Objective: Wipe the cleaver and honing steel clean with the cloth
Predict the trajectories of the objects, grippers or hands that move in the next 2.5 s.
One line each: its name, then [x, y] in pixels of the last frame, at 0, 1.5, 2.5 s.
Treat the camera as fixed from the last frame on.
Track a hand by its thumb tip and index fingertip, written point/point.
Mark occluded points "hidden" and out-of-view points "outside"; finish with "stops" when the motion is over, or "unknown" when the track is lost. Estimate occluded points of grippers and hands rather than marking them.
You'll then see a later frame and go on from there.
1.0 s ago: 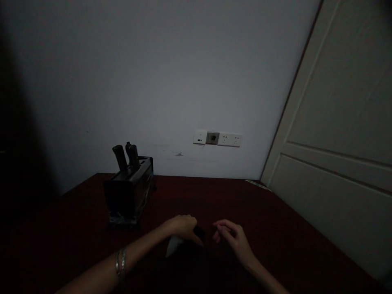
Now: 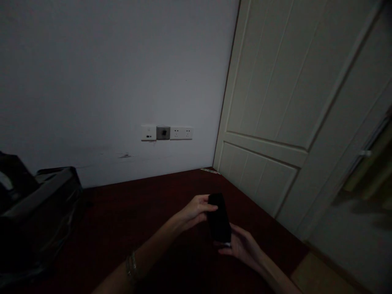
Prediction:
black and white cloth: [219, 220] [237, 249] [239, 249]
left hand: [219, 210]/[220, 203] [229, 250]/[223, 232] [238, 288]/[249, 274]
right hand: [229, 226]/[219, 223] [246, 235]/[246, 235] [240, 238]/[236, 219]

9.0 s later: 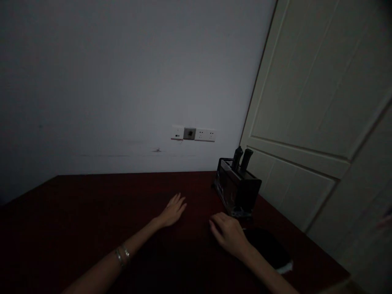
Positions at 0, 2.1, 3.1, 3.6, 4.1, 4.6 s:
black and white cloth: [269, 250] [269, 250] [224, 236] [71, 273] outside [80, 270]
left hand: [186, 206]/[185, 199] [183, 213]/[180, 217] [201, 219]/[201, 223] [63, 243]/[66, 236] [36, 261]/[42, 238] [167, 182]/[164, 177]
right hand: [212, 222]/[209, 222] [217, 232]/[211, 231] [241, 231]/[239, 215] [103, 263]/[117, 223] [99, 274]/[105, 243] [223, 185]/[221, 173]

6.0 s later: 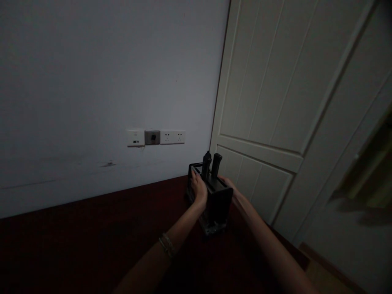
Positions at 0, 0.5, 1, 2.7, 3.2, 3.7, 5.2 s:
black knife block with utensils: [209, 198] [203, 198] [197, 198] outside outside outside outside
black-handled steel cleaver: [216, 167] [202, 165] [187, 164] outside outside outside outside

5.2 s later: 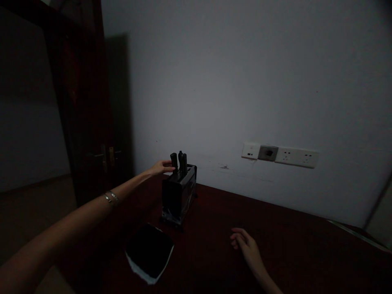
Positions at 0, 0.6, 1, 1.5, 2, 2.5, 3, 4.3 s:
black-handled steel cleaver: [175, 164] [174, 165] [175, 164] [174, 158] [171, 144] [166, 125] [217, 147] [274, 206]
left hand: [175, 170]/[177, 165] [176, 169]/[178, 166] [176, 168]/[178, 165] [175, 154]/[177, 152] [174, 132]/[177, 131] [169, 105]/[171, 104] [227, 131]/[226, 129] [276, 226]/[297, 221]
right hand: [236, 233]/[233, 231] [235, 233]/[232, 231] [235, 233]/[232, 231] [235, 233]/[232, 231] [236, 233]/[233, 231] [242, 227]/[239, 224] [277, 192]/[263, 197] [280, 200]/[275, 213]

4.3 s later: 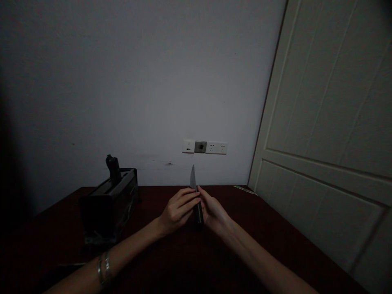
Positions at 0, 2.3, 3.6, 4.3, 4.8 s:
black and white cloth: hidden outside [196, 213] [203, 212] hidden
black-handled steel cleaver: [195, 192] [200, 218] [197, 223] stops
left hand: [193, 208]/[202, 200] [89, 262]/[80, 267] [196, 210]/[202, 205] [202, 222]/[208, 203] unknown
right hand: [197, 187]/[194, 198] [208, 222]/[207, 227] [204, 226]/[201, 235] [204, 227]/[200, 239] [204, 227]/[200, 240]

